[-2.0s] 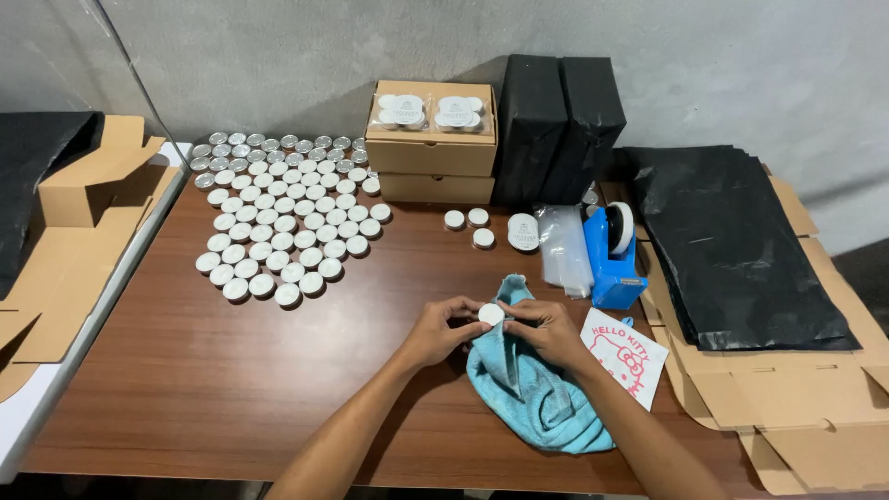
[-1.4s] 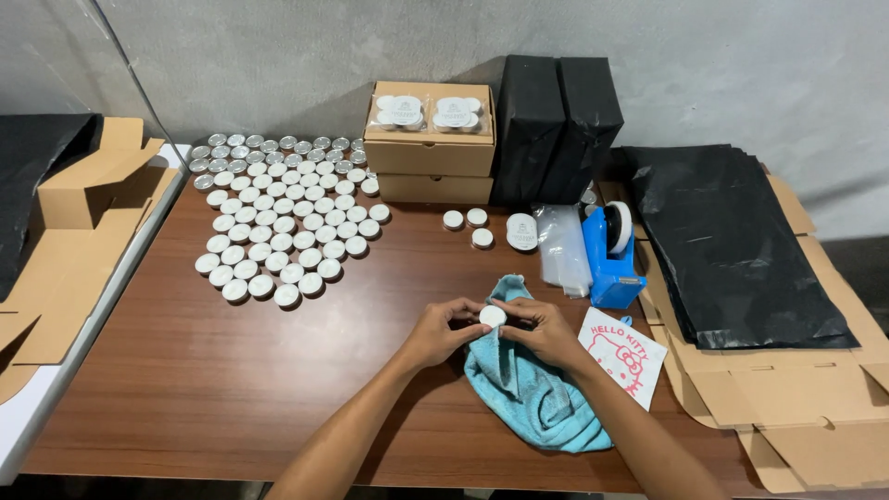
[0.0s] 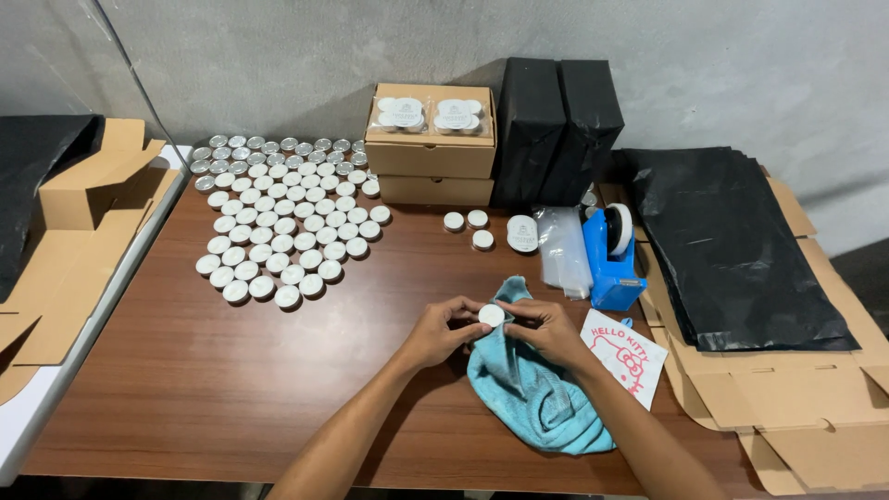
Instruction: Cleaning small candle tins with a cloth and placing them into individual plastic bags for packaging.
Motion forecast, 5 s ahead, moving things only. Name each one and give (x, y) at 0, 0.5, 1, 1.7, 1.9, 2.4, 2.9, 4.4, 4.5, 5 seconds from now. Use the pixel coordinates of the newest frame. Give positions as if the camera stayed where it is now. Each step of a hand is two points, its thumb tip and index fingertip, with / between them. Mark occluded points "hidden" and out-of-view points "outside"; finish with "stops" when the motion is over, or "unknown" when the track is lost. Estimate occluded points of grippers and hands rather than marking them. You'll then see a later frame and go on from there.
turquoise cloth: (536, 390) (535, 390) (539, 391) (539, 390) (534, 391) (537, 394) (538, 395) (537, 394) (537, 394) (555, 398)
white tealight candle tin: (490, 315) (492, 316) (489, 313) (489, 314) (491, 317) (494, 311) (492, 309) (457, 234) stops
left hand: (496, 330)/(491, 311) (493, 330)/(490, 314) (493, 328)/(490, 312) (494, 328)/(490, 312) (494, 332)/(489, 315) (492, 322)/(488, 302) (492, 320)/(487, 301) (466, 308)/(459, 283) (467, 310)/(461, 287) (464, 308)/(456, 291)
right hand: (499, 330)/(495, 305) (498, 328)/(494, 301) (506, 317)/(498, 305) (508, 316)/(499, 303) (498, 329)/(494, 301) (505, 314)/(494, 295) (505, 309)/(496, 299) (507, 312)/(493, 305) (505, 313)/(494, 307) (555, 331)/(543, 314)

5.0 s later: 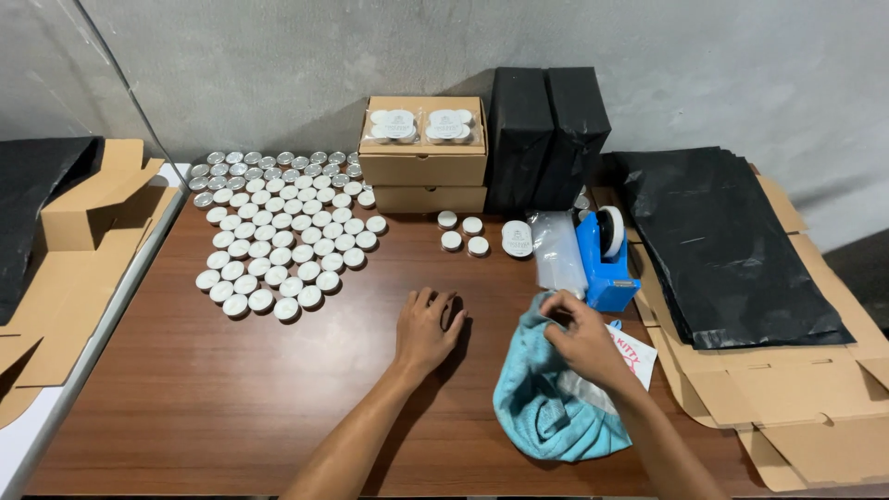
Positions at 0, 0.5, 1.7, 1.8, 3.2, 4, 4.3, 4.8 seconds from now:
turquoise cloth: (553, 399) (619, 402) (584, 433) stops
clear plastic bag: hidden hidden hidden hidden (562, 264) (484, 295) (459, 287) (454, 284)
left hand: (461, 312)/(452, 296) (462, 309)/(453, 293) (460, 309)/(453, 297) (462, 311)/(453, 300) (460, 310)/(451, 302) (445, 295)/(459, 281) (436, 280)/(444, 281) (429, 277)/(437, 276)
right hand: (550, 332)/(538, 316) (703, 413)/(687, 379) (596, 313)/(591, 298) (578, 297)/(577, 281) (583, 297)/(582, 288) (517, 266)/(518, 261) (496, 279)/(515, 262) (505, 287)/(521, 273)

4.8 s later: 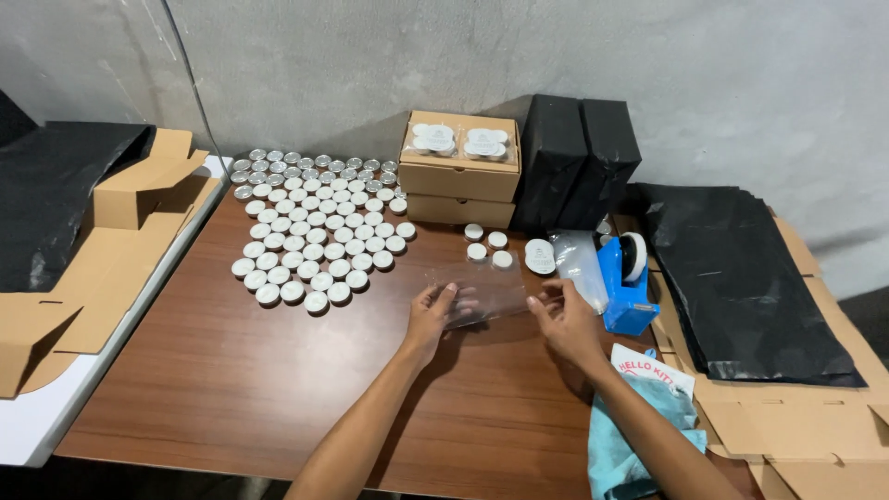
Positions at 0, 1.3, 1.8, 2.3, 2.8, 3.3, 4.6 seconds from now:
white tealight candle tin: (501, 258) (501, 258) (501, 258) (501, 258) (500, 259) (526, 279) (433, 288)
clear plastic bag: (479, 293) (504, 298) (497, 298) (483, 286) (465, 277) (481, 290) (450, 263)
left hand: (456, 284)/(463, 284) (436, 281)/(413, 259) (459, 286)/(450, 275) (452, 285)/(454, 282) (446, 283)/(446, 281) (470, 291)/(473, 289) (411, 264)/(431, 269)
right hand: (529, 300)/(544, 288) (542, 282)/(547, 281) (531, 285)/(538, 283) (529, 279)/(527, 278) (500, 271)/(507, 261) (523, 293)/(522, 271) (479, 271)/(476, 231)

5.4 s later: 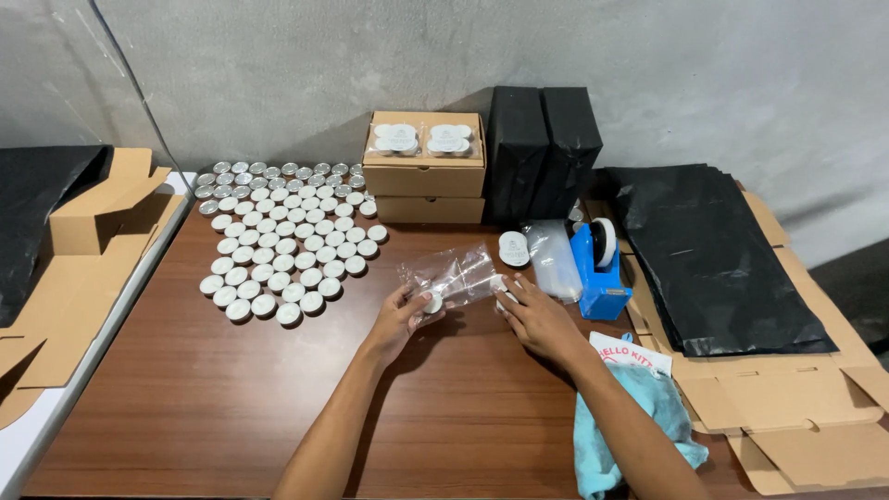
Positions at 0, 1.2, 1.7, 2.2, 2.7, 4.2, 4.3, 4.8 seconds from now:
white tealight candle tin: hidden (520, 289) (489, 313) (466, 304) (428, 292) (452, 301) (460, 307) (450, 303)
white tealight candle tin: (432, 301) (443, 311) (462, 329) (460, 329) (440, 314) (453, 327) stops
white tealight candle tin: (470, 234) (470, 234) (470, 234) (470, 234) (521, 285) (511, 317) (505, 325) (480, 326)
clear plastic bag: (450, 281) (466, 294) (486, 313) (487, 313) (459, 290) (478, 312) (485, 320) (484, 310)
left hand: (437, 292)/(435, 280) (447, 305)/(449, 288) (470, 332)/(472, 310) (467, 332)/(472, 308) (442, 294)/(447, 290) (461, 317)/(466, 304) (465, 324)/(471, 310) (468, 324)/(465, 303)
right hand: (507, 314)/(495, 294) (519, 304)/(516, 274) (502, 325)/(499, 297) (502, 329)/(486, 295) (516, 309)/(521, 289) (515, 336)/(504, 299) (511, 340)/(497, 303) (531, 299)/(521, 281)

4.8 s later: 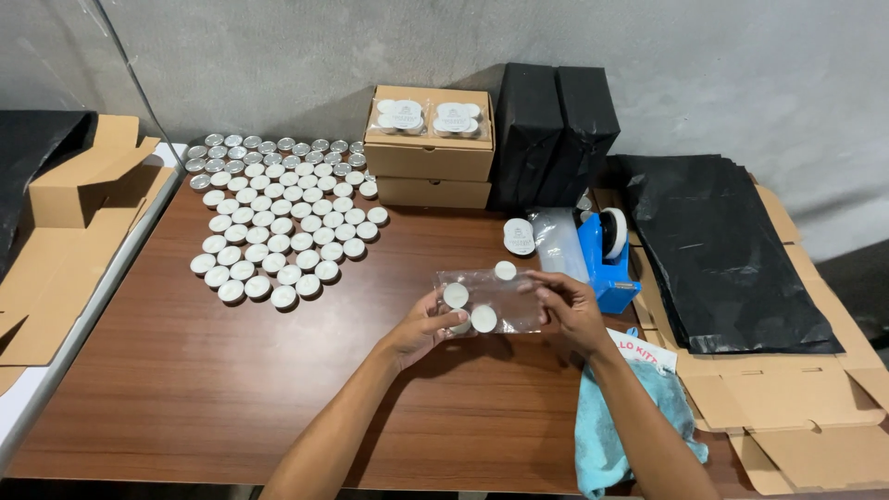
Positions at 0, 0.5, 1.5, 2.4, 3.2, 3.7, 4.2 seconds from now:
white tealight candle tin: (483, 318) (468, 305) (469, 308) stops
white tealight candle tin: (504, 271) (508, 288) (539, 280) (541, 282) (538, 272) (531, 279) (531, 282)
clear plastic bag: (488, 301) (472, 286) (475, 289) (475, 289) (479, 291) stops
right hand: (536, 291)/(527, 272) (506, 308)/(515, 291) (537, 293)/(537, 266) (545, 296)/(541, 268) (534, 289)/(540, 254) (529, 295)/(530, 260) (527, 299)/(530, 264)

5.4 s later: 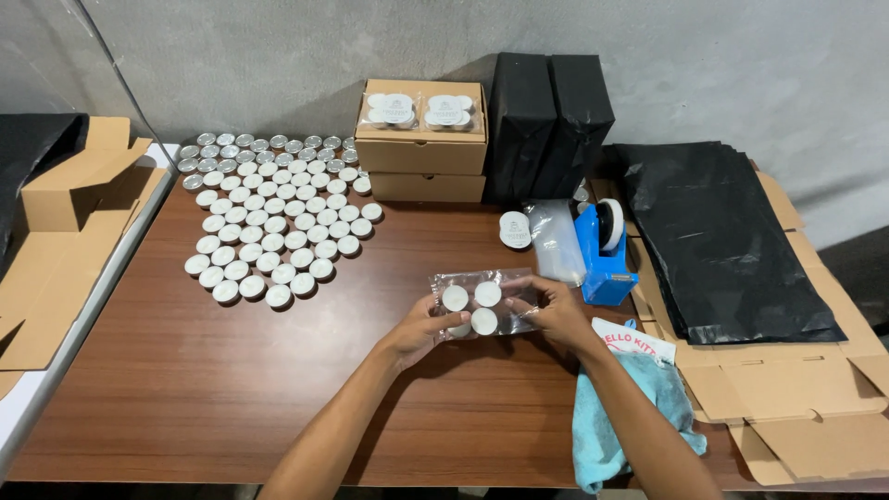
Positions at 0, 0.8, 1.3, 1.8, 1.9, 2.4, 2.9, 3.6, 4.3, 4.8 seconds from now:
white tealight candle tin: (454, 297) (426, 290) (422, 290) (423, 289) (419, 289) (420, 291) (464, 313) (456, 328) stops
white tealight candle tin: (457, 325) (444, 314) (439, 307) (439, 306) (437, 307) (439, 306) (490, 313) (480, 324) stops
white tealight candle tin: (483, 321) (463, 299) (456, 290) (456, 290) (453, 290) (453, 289) (492, 290) (480, 303) stops
white tealight candle tin: (488, 293) (447, 278) (437, 273) (438, 273) (437, 273) (433, 273) (466, 289) (455, 307) stops
clear plastic bag: (483, 304) (459, 282) (450, 275) (451, 274) (449, 274) (448, 271) (477, 286) (465, 300) stops
left hand: (478, 316)/(474, 301) (438, 280)/(441, 271) (425, 271)/(429, 267) (428, 273)/(429, 268) (425, 272)/(427, 268) (423, 271)/(427, 271) (452, 283)/(453, 270) (446, 286)/(465, 276) (439, 282)/(464, 269) (443, 291)/(463, 271)
right hand: (505, 302)/(503, 282) (702, 407)/(697, 376) unknown

